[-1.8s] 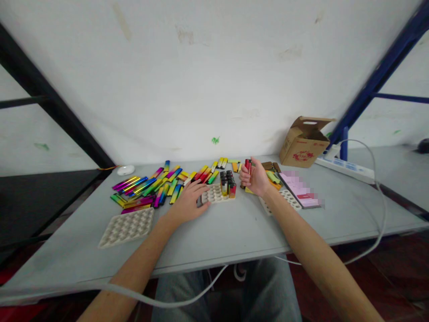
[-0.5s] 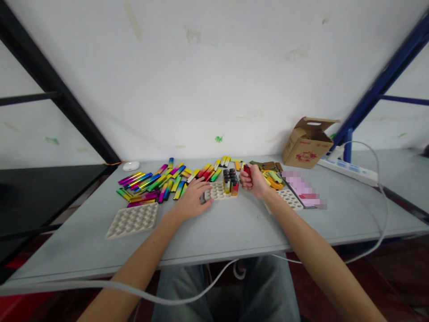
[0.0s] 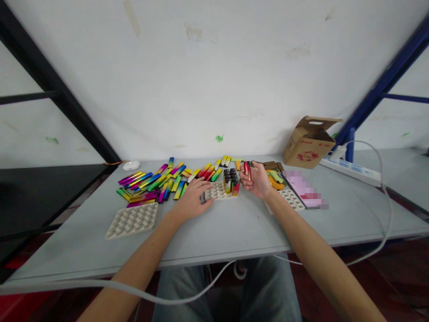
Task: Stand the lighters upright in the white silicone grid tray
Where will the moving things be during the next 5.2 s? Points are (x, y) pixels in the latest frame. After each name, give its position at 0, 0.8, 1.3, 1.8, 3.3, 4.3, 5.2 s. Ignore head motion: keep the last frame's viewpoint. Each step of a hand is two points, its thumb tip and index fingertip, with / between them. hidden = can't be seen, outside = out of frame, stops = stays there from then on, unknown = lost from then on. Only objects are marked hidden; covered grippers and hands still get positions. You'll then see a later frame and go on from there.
red and gold lighter: (247, 170) (241, 167) (237, 169) (238, 169) (253, 162) stops
left hand: (212, 199)/(215, 188) (236, 170)/(237, 167) (233, 165)/(233, 165) (233, 166)/(234, 169) (217, 162)/(234, 157) stops
right hand: (249, 161)/(245, 171) (240, 167)/(237, 168) (236, 170)/(231, 168) (236, 171)/(232, 174) (253, 159)/(247, 159) (253, 158)/(247, 160) (256, 157)/(249, 157)

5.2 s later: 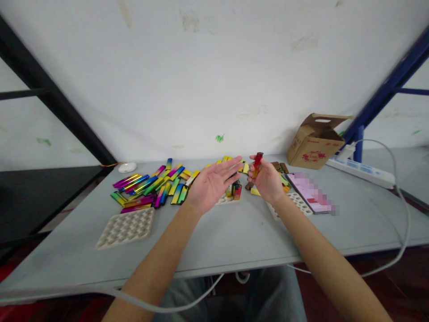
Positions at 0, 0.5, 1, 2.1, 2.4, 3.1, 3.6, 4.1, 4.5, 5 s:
red and gold lighter: (257, 164) (259, 166) (258, 167) (256, 169) (257, 171) (258, 172) (255, 172) (253, 173) (255, 170) (248, 168)
left hand: (219, 163)/(238, 161) (227, 168)/(239, 165) (231, 170)/(236, 167) (224, 167)/(237, 166) (205, 167)/(210, 165) (208, 176)/(215, 178) stops
right hand: (260, 159)/(252, 158) (267, 154)/(256, 165) (265, 154)/(257, 166) (262, 158)/(252, 166) (260, 159)/(255, 172) (257, 162)/(257, 173) (253, 164)/(254, 175) (252, 165)/(252, 176) (257, 163)/(251, 171) (247, 168)/(247, 163)

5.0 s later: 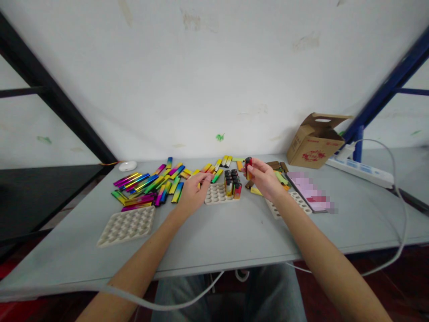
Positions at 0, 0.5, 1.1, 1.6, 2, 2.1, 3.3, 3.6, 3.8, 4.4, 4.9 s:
red and gold lighter: (248, 167) (235, 183) (225, 187) (229, 189) (230, 191) stops
left hand: (210, 177)/(215, 179) (236, 197)/(235, 186) (225, 189)/(223, 186) (227, 196)/(226, 190) (229, 195)/(229, 191) (230, 195)/(229, 191) (224, 192)/(230, 185) (217, 188)/(220, 178) (203, 185)/(204, 176) (209, 206)/(208, 185) (208, 207)/(206, 190)
right hand: (247, 167)/(247, 163) (240, 185)/(242, 176) (240, 174)/(235, 164) (248, 164)/(240, 166) (247, 165)/(242, 165) (247, 165)/(242, 165) (251, 166)/(247, 166) (251, 174)/(245, 171) (251, 177)/(242, 173) (242, 193)/(235, 185) (239, 192)/(231, 185)

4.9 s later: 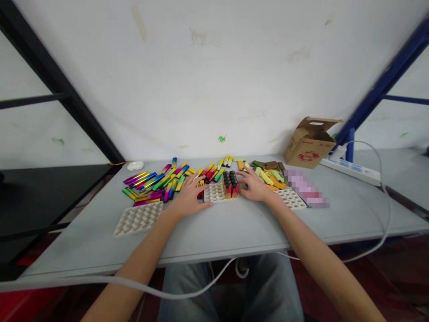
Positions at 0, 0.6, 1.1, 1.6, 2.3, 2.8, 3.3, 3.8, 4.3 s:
green and gold lighter: (219, 175) (217, 175) (229, 166) (241, 156) (252, 153) (253, 157) (252, 159) (254, 162) (253, 157)
left hand: (212, 203)/(210, 187) (209, 203)/(208, 191) (211, 202)/(210, 191) (214, 197)/(213, 187) (219, 193)/(219, 184) (219, 192)/(218, 183) (216, 191)/(217, 182) (215, 189)/(216, 182) (217, 176)/(219, 173)
right hand: (240, 189)/(233, 183) (228, 178)/(218, 171) (235, 175)/(233, 174) (244, 159)/(241, 158) (253, 151)/(247, 153) (247, 160)/(248, 155) (248, 156)/(245, 161) (253, 153)/(257, 170) (258, 144)/(251, 159)

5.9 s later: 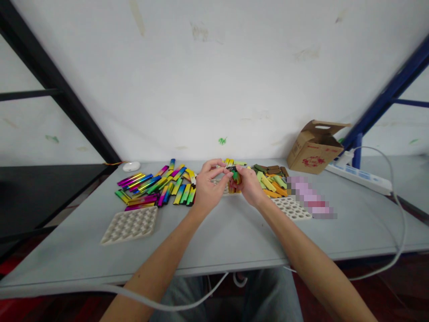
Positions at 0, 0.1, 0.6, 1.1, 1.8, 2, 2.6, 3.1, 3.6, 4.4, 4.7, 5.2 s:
green and gold lighter: (235, 174) (235, 175) (236, 174) (236, 175) (263, 162) (260, 164) (254, 169) (251, 169) (250, 171) (252, 170) (250, 170) (254, 172)
left hand: (230, 173)/(231, 176) (230, 172)/(230, 174) (229, 172)/(229, 171) (230, 172)/(231, 174) (183, 163)/(210, 165) (186, 166)/(213, 168) (187, 165)/(214, 171) (186, 165)/(213, 171) (211, 184)/(212, 182) (216, 191)/(217, 190) (215, 190)/(217, 189) (213, 188)/(216, 189)
right hand: (233, 166)/(236, 177) (235, 164)/(237, 176) (235, 165)/(237, 175) (234, 164)/(235, 177) (267, 151)/(262, 165) (263, 154)/(260, 168) (251, 163)/(254, 175) (249, 166)/(251, 174) (248, 165)/(251, 176) (249, 165)/(251, 174) (248, 168)/(249, 175) (256, 168)/(253, 179)

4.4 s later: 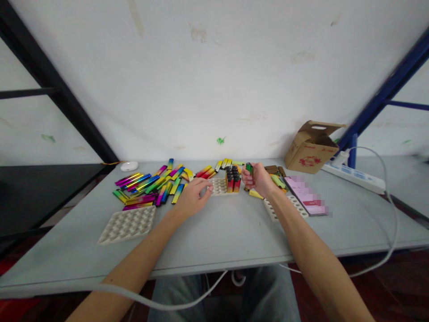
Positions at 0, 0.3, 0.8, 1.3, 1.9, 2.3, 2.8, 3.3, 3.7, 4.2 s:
green and gold lighter: (249, 169) (248, 169) (252, 172) (252, 172) (252, 173) (255, 173) (255, 170) (241, 167) (220, 181) (215, 172)
left hand: (214, 190)/(215, 189) (213, 190)/(216, 188) (212, 187)/(214, 189) (210, 186)/(213, 189) (210, 185)/(213, 189) (207, 184)/(213, 189) (209, 185)/(212, 189) (214, 188)/(217, 184) (221, 191)/(221, 189) (219, 176)/(218, 174)
right hand: (247, 165)/(249, 173) (246, 167)/(247, 175) (254, 167)/(251, 179) (254, 167)/(252, 179) (255, 169)/(253, 181) (258, 169)/(253, 180) (262, 165)/(250, 174) (243, 166)/(242, 162) (220, 184)/(221, 180) (247, 175)/(244, 165)

